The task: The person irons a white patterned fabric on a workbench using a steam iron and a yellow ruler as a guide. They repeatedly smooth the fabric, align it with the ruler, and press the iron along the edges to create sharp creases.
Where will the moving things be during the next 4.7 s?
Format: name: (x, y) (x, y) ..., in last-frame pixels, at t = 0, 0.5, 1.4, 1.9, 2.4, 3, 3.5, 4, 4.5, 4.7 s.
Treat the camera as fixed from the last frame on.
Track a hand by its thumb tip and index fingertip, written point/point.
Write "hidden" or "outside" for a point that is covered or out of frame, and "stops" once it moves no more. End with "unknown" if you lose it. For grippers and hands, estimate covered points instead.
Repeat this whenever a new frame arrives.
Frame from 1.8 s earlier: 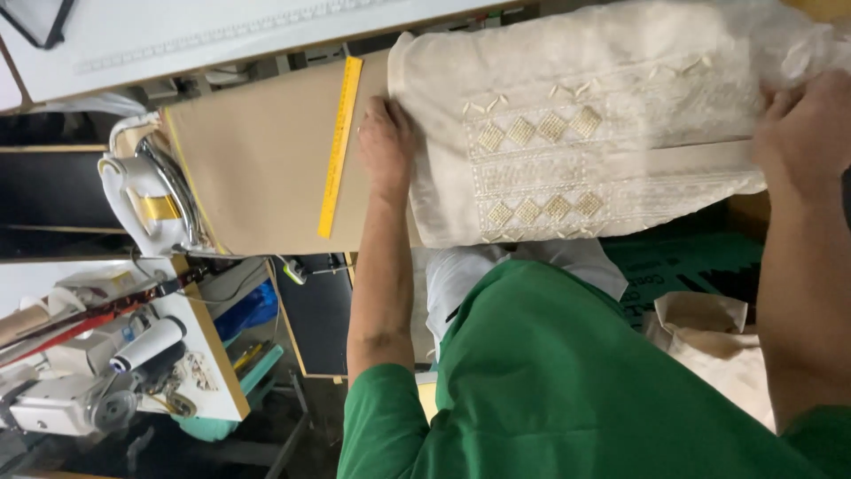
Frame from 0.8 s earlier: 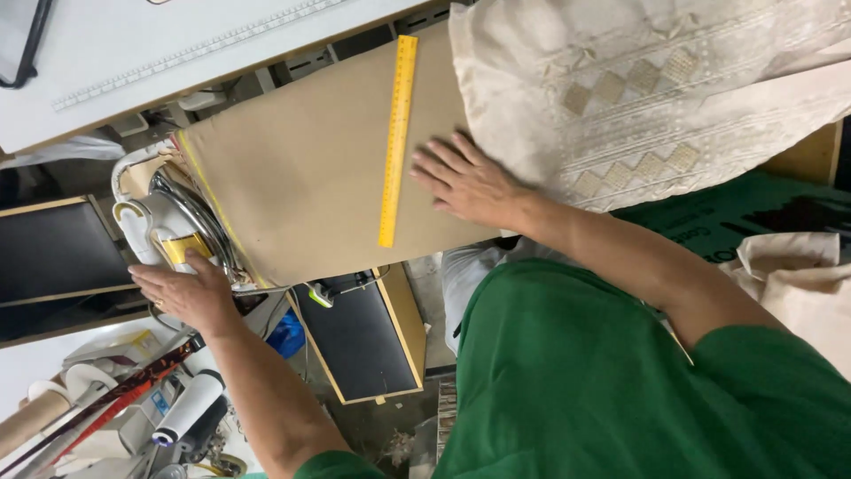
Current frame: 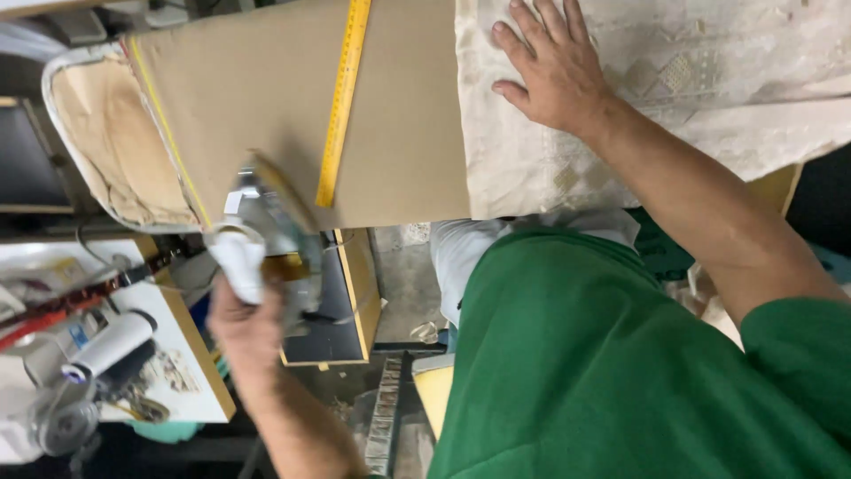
cream embroidered garment: (665, 87) (703, 32) outside outside outside (719, 68) stops
white and chrome iron: (266, 246) (463, 213) (454, 200) (445, 120) (447, 107) (461, 186) (443, 104) (473, 127) (503, 95) (500, 88)
yellow ruler: (343, 100) (343, 100) (343, 100) (343, 100) (343, 100) (336, 109) outside (577, 69) (594, 70) (596, 79)
left hand: (274, 273)/(261, 259) (483, 239)/(455, 237) (470, 227)/(438, 218) (460, 135)/(431, 144) (458, 121)/(425, 126) (484, 215)/(454, 214) (453, 119)/(426, 129) (490, 143)/(455, 153) (519, 109)/(484, 123) (516, 101)/(478, 115)
right hand: (495, 88)/(498, 29) (442, 26)/outside outside outside outside (351, 20)/(356, 30) (609, 39)/(616, 50) (603, 128)/(616, 131) (572, 16)/outside (573, 14)/outside

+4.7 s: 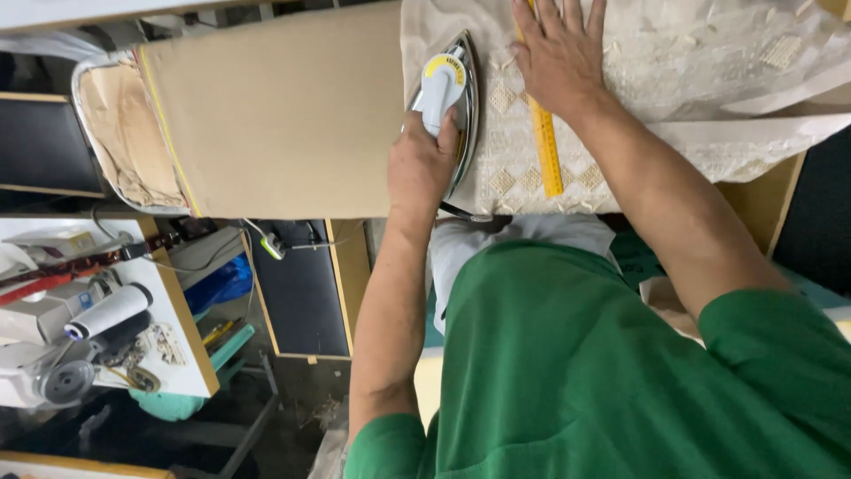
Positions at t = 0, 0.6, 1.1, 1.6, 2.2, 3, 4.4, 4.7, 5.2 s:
white and chrome iron: (443, 104) (410, 181) (402, 126) (407, 154) (409, 143) (356, 210) (105, 152) (115, 142) (119, 144)
yellow ruler: (537, 100) (549, 99) (473, 145) (472, 146) (471, 145) (427, 141) (422, 131) (425, 129) (342, 122)
left hand: (452, 115)/(427, 127) (411, 196)/(393, 200) (406, 135)/(384, 149) (410, 168)/(393, 180) (413, 159)/(392, 167) (352, 221)/(342, 232) (77, 140)/(90, 164) (78, 129)/(100, 147) (262, 173)/(250, 143)
right hand: (511, 42)/outside (527, 88)/(558, 41) (466, 152)/(474, 137) (467, 172)/(465, 108) (468, 177)/(465, 112) (421, 176)/(417, 106) (419, 163)/(414, 96) (421, 165)/(415, 95) (336, 127)/(337, 77)

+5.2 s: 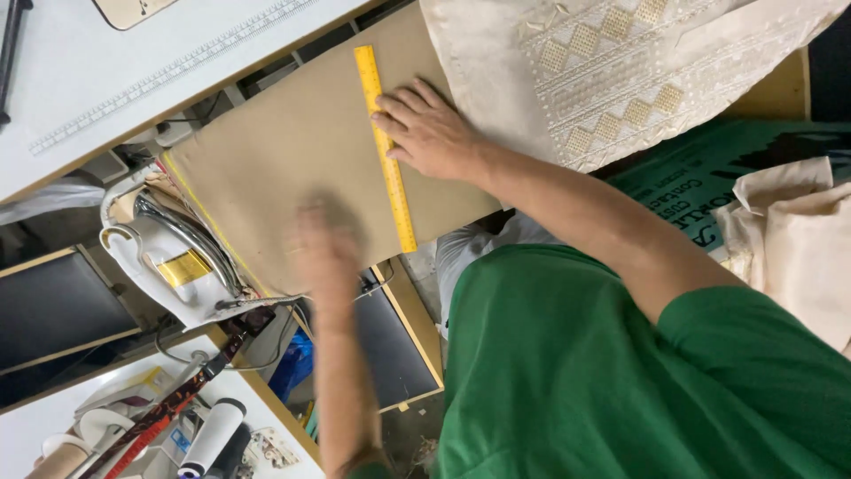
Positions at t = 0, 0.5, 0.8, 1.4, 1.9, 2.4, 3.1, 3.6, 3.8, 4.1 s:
cream embroidered garment: (632, 67) (637, 49) (675, 16) (692, 10) outside (670, 15) stops
white and chrome iron: (170, 259) (170, 259) (170, 259) (170, 259) (170, 259) (170, 259) (178, 263) (340, 288) (469, 239) (491, 190)
yellow ruler: (387, 149) (358, 141) (362, 150) stops
left hand: (334, 230)/(313, 204) (422, 176)/(405, 155) (473, 83)/(447, 91) (521, 199)/(514, 207) (518, 109)/(484, 81) (469, 116)/(432, 84) (162, 281)/(152, 289) (351, 301)/(338, 313) (477, 258)/(462, 275) (514, 209)/(487, 220)
right hand: (390, 153)/(375, 104) outside outside (743, 49)/(780, 59) (669, 56)/(657, 26) (574, 89)/(560, 37) (475, 152)/(454, 97) (479, 103)/(456, 80) (482, 102)/(455, 78) (481, 77)/(448, 75)

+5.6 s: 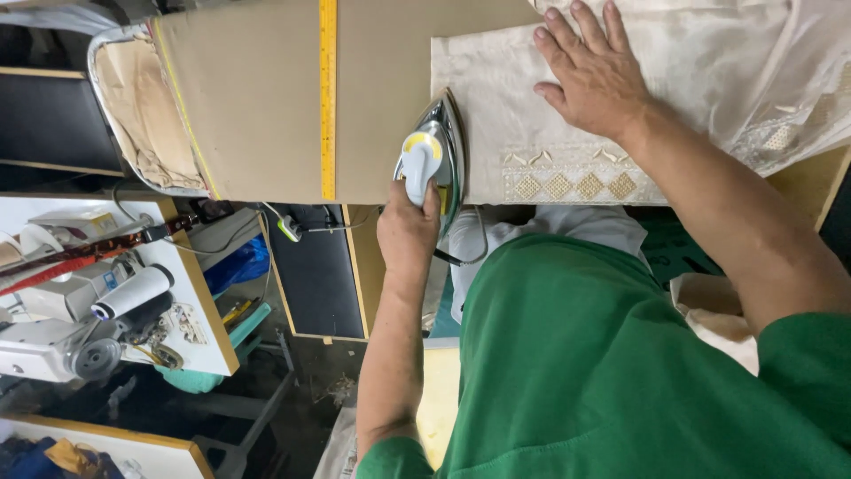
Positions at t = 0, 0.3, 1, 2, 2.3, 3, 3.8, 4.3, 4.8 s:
white and chrome iron: (429, 160) (425, 122) (470, 67) (431, 195) (428, 164) (411, 170) (418, 64) (451, 85) (463, 128)
yellow ruler: (328, 96) (328, 96) (328, 96) (328, 96) (328, 96) (327, 89) (523, 81) (548, 77) (531, 102)
left hand: (434, 186)/(410, 190) (428, 141)/(405, 151) (465, 90)/(426, 74) (434, 219)/(415, 223) (435, 197)/(412, 196) (444, 203)/(418, 200) (440, 94)/(407, 93) (464, 108)/(428, 110) (474, 149)/(442, 155)
right hand: (534, 90)/(537, 29) (535, 91)/(538, 30) (556, 82)/(572, 15) (568, 72)/(586, 8) (569, 68)/(588, 6) (348, 40)/(329, 39) (545, 150)/(552, 148) (547, 152)/(554, 147) (528, 178)/(529, 176)

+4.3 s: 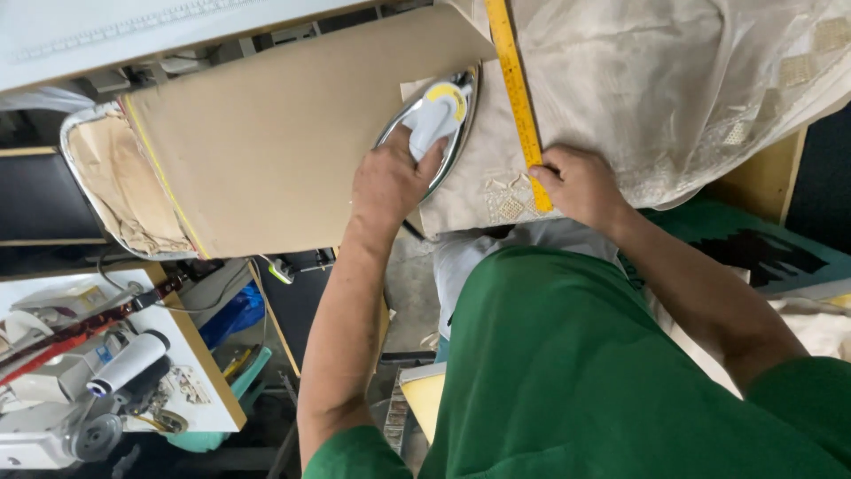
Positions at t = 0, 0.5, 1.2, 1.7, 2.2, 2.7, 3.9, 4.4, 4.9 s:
white and chrome iron: (431, 126) (447, 160) (395, 127) (405, 173) (405, 160) (403, 161) (253, 257) (98, 205) (113, 187)
yellow ruler: (520, 104) (507, 129) (471, 146) (470, 141) (469, 149) (461, 155) (418, 136) (424, 136) (421, 143)
left hand: (445, 144)/(410, 148) (460, 181)/(429, 189) (398, 131)/(375, 145) (409, 190)/(388, 200) (410, 172)/(388, 177) (405, 175)/(383, 181) (245, 266)/(245, 279) (92, 198)/(94, 207) (84, 177)/(88, 190)
right hand: (529, 173)/(535, 167) (515, 201)/(515, 198) (480, 187)/(481, 154) (472, 185)/(465, 114) (471, 189)/(462, 117) (460, 197)/(454, 129) (416, 183)/(414, 111) (419, 178)/(422, 105) (418, 178)/(413, 112)

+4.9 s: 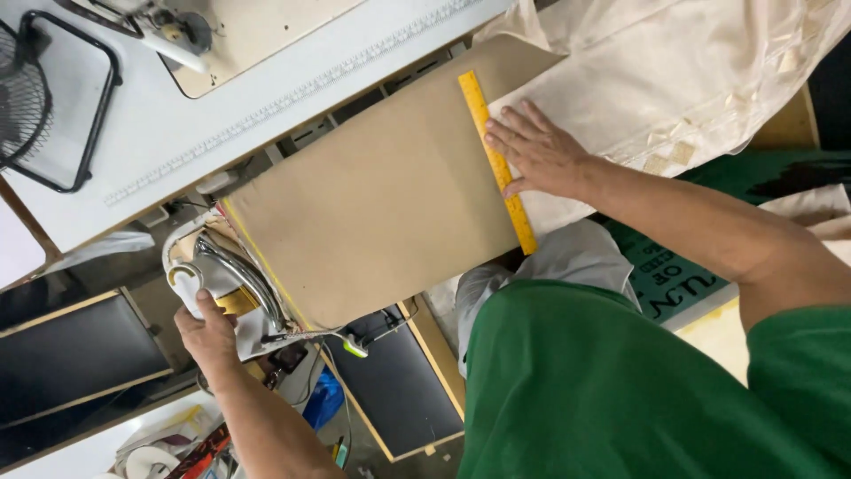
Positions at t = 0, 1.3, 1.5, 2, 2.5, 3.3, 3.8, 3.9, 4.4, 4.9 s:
cream embroidered garment: (652, 93) (652, 93) (637, 89) (609, 101) (625, 89) (596, 104) (603, 94) (613, 94) (603, 111) (600, 108)
yellow ruler: (499, 164) (414, 209) (423, 210) stops
left hand: (200, 290)/(199, 305) (469, 249)/(448, 227) (519, 136)/(503, 110) (536, 1)/(518, 19) (597, 107)/(590, 110) (529, 55)/(511, 64) (513, 91)/(509, 106) (536, 110)/(525, 120) (575, 127)/(559, 141) (463, 61)/(452, 62)
right hand: (506, 195)/(489, 138) (542, 137)/(541, 107) (717, 44)/(735, 15) outside outside outside (841, 29)/outside (764, 99)/(764, 82) (594, 222)/(607, 189) (576, 190)/(590, 158)

